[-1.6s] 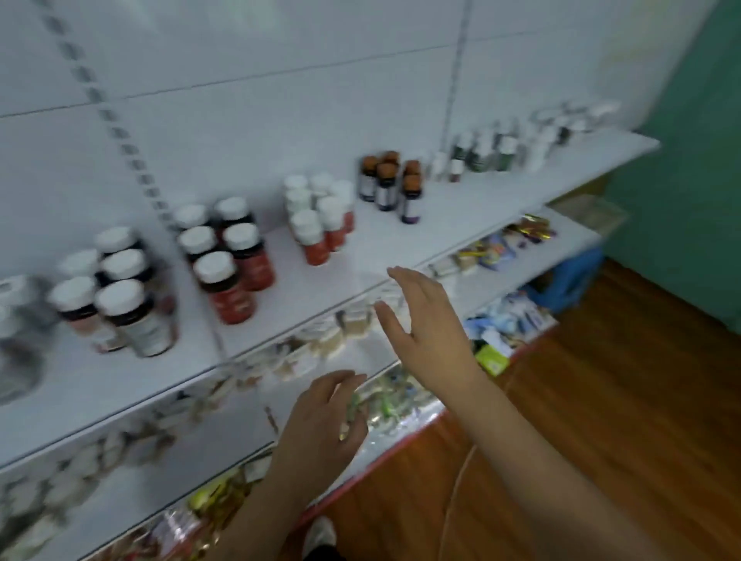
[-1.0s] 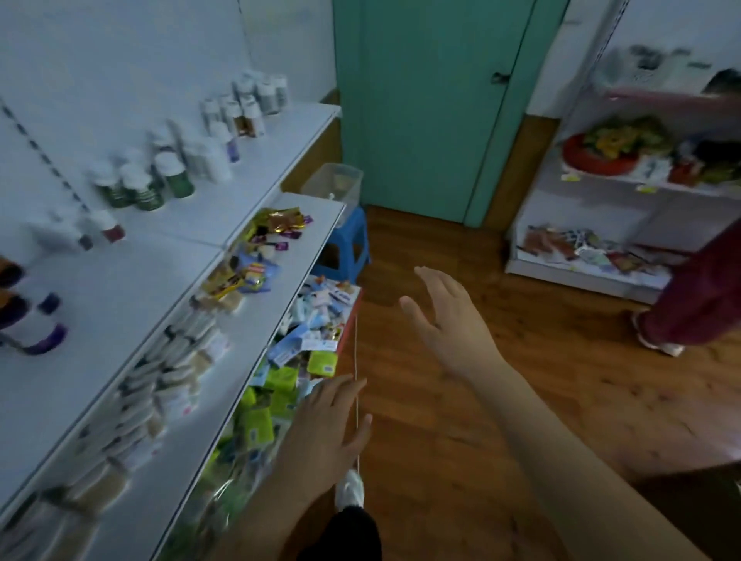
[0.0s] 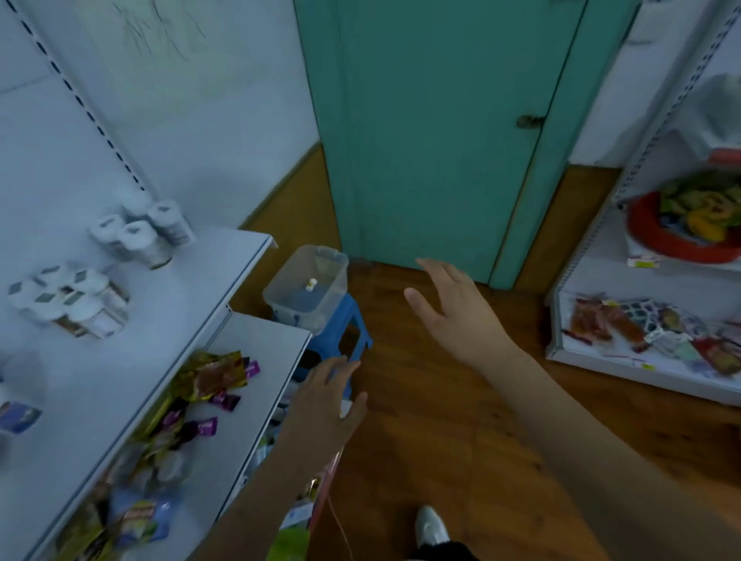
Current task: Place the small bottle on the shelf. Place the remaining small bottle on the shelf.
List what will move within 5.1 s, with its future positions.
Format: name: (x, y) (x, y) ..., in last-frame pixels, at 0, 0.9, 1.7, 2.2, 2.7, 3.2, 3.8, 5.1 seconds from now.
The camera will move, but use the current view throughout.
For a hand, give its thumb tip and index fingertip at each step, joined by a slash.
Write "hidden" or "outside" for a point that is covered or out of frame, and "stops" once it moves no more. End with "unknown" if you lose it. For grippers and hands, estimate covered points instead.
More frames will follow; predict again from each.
small white bottle with dark red label: hidden hidden (290, 274) (299, 288) (307, 300) (303, 259) (400, 324) outside
small white bottle with yellow label: (310, 285) (310, 285) (310, 285) (310, 285) (309, 284) (307, 254) (344, 298) outside
left hand: (365, 391)/(357, 363) (333, 226)/(325, 221) (299, 270)/(297, 284) (312, 310)/(305, 317) (312, 305)/(309, 303) (308, 264)/(302, 263) (394, 341)/(382, 344) outside
right hand: (408, 287)/(421, 256) (330, 146)/(334, 135) (310, 245)/(303, 243) (314, 280)/(304, 277) (312, 285)/(312, 285) (309, 254)/(307, 255) (349, 297)/(337, 298) outside

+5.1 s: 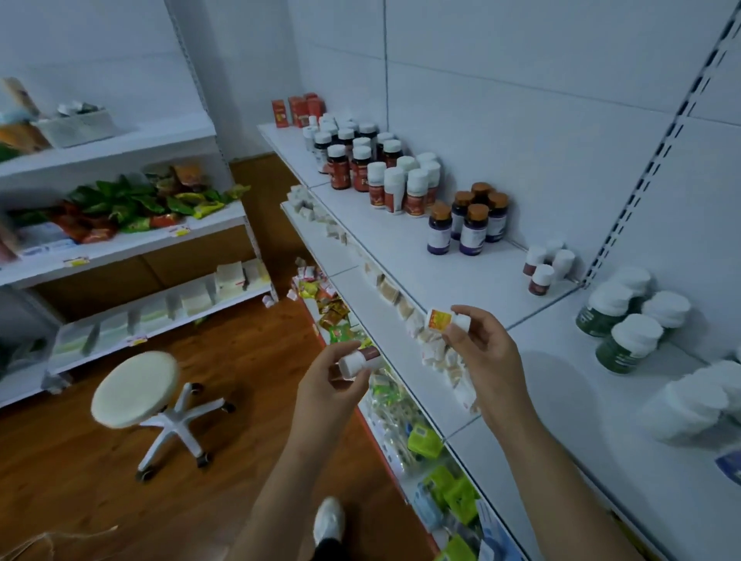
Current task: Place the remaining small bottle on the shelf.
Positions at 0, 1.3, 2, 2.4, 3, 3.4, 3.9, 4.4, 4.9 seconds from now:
small white bottle with dark red label: (360, 362) (515, 270) stops
small white bottle with yellow label: (447, 322) (506, 298) (367, 212) (276, 171) (267, 147) (285, 121) (307, 127) stops
left hand: (370, 368)/(364, 344) (503, 288)/(506, 270) (336, 248)/(342, 229) (257, 210)/(263, 197) (249, 171)/(253, 164) (266, 139)/(272, 135) (289, 134)/(298, 133) (286, 137)/(296, 138) (257, 158)/(268, 162)
right hand: (449, 325)/(453, 310) (507, 300)/(510, 297) (365, 217)/(371, 208) (277, 177)/(279, 167) (265, 151)/(270, 146) (284, 122)/(288, 121) (306, 132)/(312, 132) (297, 127)/(305, 129) (265, 145)/(276, 149)

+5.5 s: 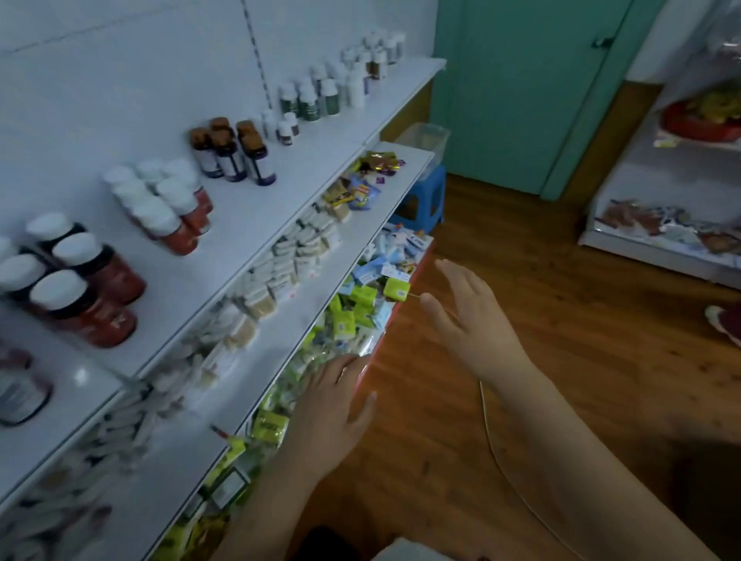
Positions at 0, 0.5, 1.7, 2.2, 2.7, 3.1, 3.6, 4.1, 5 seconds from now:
small white bottle with yellow label: hidden hidden hidden hidden hidden (428, 131) (424, 139) (421, 146) (483, 1)
small white bottle with printed label: hidden hidden hidden (435, 156) (435, 156) (435, 156) (431, 147) (428, 137) outside
left hand: (372, 390)/(369, 356) (441, 259)/(438, 243) (493, 96)/(484, 101) (479, 83)/(470, 92) (451, 94)/(443, 101) (430, 127)/(424, 136) (427, 171)/(420, 177) (424, 144)/(420, 148) outside/(475, 4)
right hand: (424, 295)/(435, 259) (481, 193)/(495, 176) (512, 56)/(517, 48) (486, 44)/(488, 41) (451, 67)/(449, 67) (436, 123)/(433, 125) (431, 163)/(426, 162) (425, 136)/(423, 135) outside

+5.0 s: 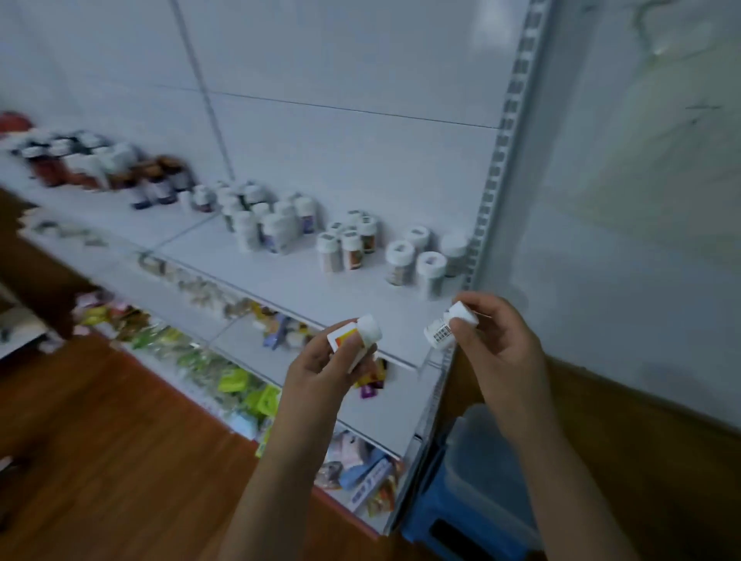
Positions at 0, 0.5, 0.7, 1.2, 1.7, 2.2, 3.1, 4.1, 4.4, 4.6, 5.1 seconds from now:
small white bottle with yellow label: (353, 334) (109, 365) (93, 316) (104, 237) (160, 223) (165, 217) (165, 217) (170, 223) (115, 217) (56, 220) outside
small white bottle with dark red label: (360, 357) (120, 388) (106, 335) (109, 252) (138, 231) (158, 216) (163, 200) (176, 205) (176, 205) (176, 205) hidden
small white bottle with printed label: (450, 325) (173, 331) (145, 279) (139, 202) (163, 203) (182, 214) (180, 213) (175, 206) (125, 189) (68, 183) outside
left hand: (362, 337)/(371, 327) (102, 368)/(123, 352) (88, 316)/(103, 310) (98, 236)/(111, 239) (165, 227)/(168, 219) (155, 220)/(168, 212) (165, 207)/(166, 195) (171, 232)/(173, 223) (119, 229)/(119, 215) (66, 233)/(62, 219) outside
right hand: (453, 321)/(456, 300) (197, 322)/(193, 302) (165, 273)/(164, 259) (152, 207)/(149, 196) (176, 215)/(172, 202) (184, 228)/(205, 211) (186, 229)/(201, 212) (183, 222)/(195, 213) (132, 205)/(145, 201) (74, 198)/(91, 197) outside

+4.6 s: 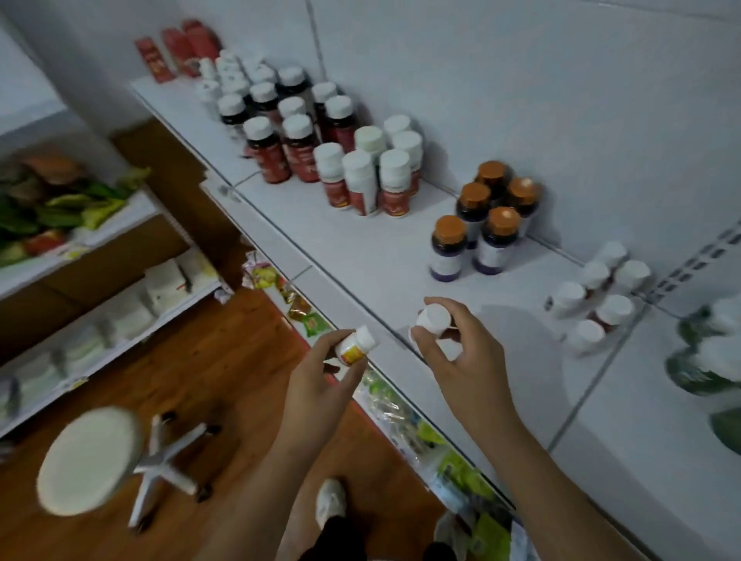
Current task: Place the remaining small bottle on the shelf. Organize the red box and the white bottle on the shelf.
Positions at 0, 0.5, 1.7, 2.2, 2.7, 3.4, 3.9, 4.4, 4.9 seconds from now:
small white bottle with yellow label: (355, 345) (148, 287) (124, 92) (167, 54) (201, 78) stops
small white bottle with printed label: (431, 323) (176, 253) (146, 80) (172, 62) (188, 78) (145, 41) stops
red box: hidden (204, 47) (204, 47) (204, 47) (204, 47) (204, 47) (201, 45) (199, 31) (196, 31)
left hand: (365, 363)/(358, 334) (164, 299)/(158, 276) (133, 101)/(132, 92) (176, 65)/(172, 50) (198, 90)/(203, 80) (122, 33)/(122, 24) (160, 16)/(165, 14) (190, 26)/(191, 31) (182, 20)/(191, 26)
right hand: (416, 332)/(422, 305) (184, 263)/(191, 249) (152, 93)/(153, 85) (181, 75)/(187, 69) (190, 92)/(203, 89) (165, 46)/(164, 32) (180, 23)/(200, 22) (181, 21)/(193, 22) (183, 25)/(196, 30)

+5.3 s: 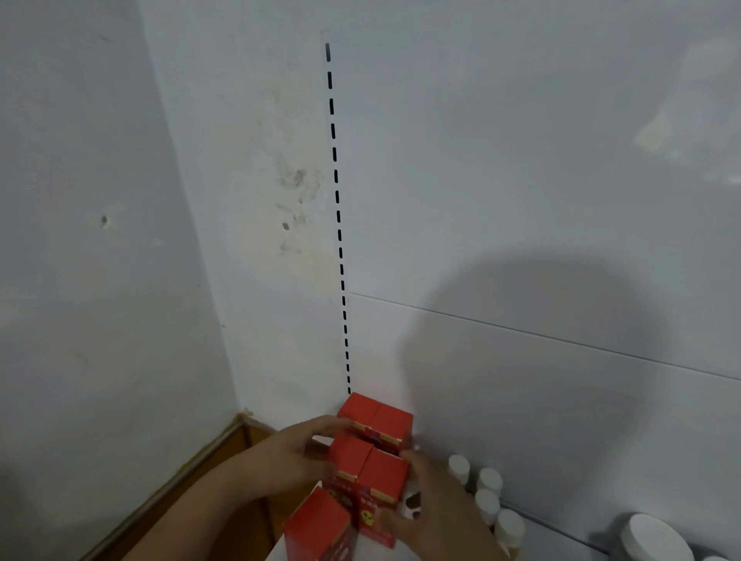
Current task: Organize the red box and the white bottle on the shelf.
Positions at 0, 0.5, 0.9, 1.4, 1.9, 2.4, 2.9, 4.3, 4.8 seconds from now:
red box: (320, 527) (320, 527) (320, 527) (320, 527) (318, 542) (296, 521) (310, 493) (321, 486) (325, 486)
red box: (347, 465) (338, 455) (338, 449) (332, 449) stops
red box: (381, 492) (380, 473) stops
left hand: (336, 471)/(356, 430) (338, 447)/(346, 399) (337, 468)/(350, 430) (270, 479)/(287, 449) outside/(310, 514) (306, 545)/(287, 505) (315, 522)/(308, 469) (340, 543)/(348, 500) (338, 542)/(346, 506)
right hand: (359, 508)/(380, 438) (371, 475)/(395, 432) (360, 483)/(385, 439) (380, 513)/(403, 474) outside/(357, 553) outside/(361, 547) outside/(358, 545) (352, 527)/(399, 468) (359, 507)/(400, 463)

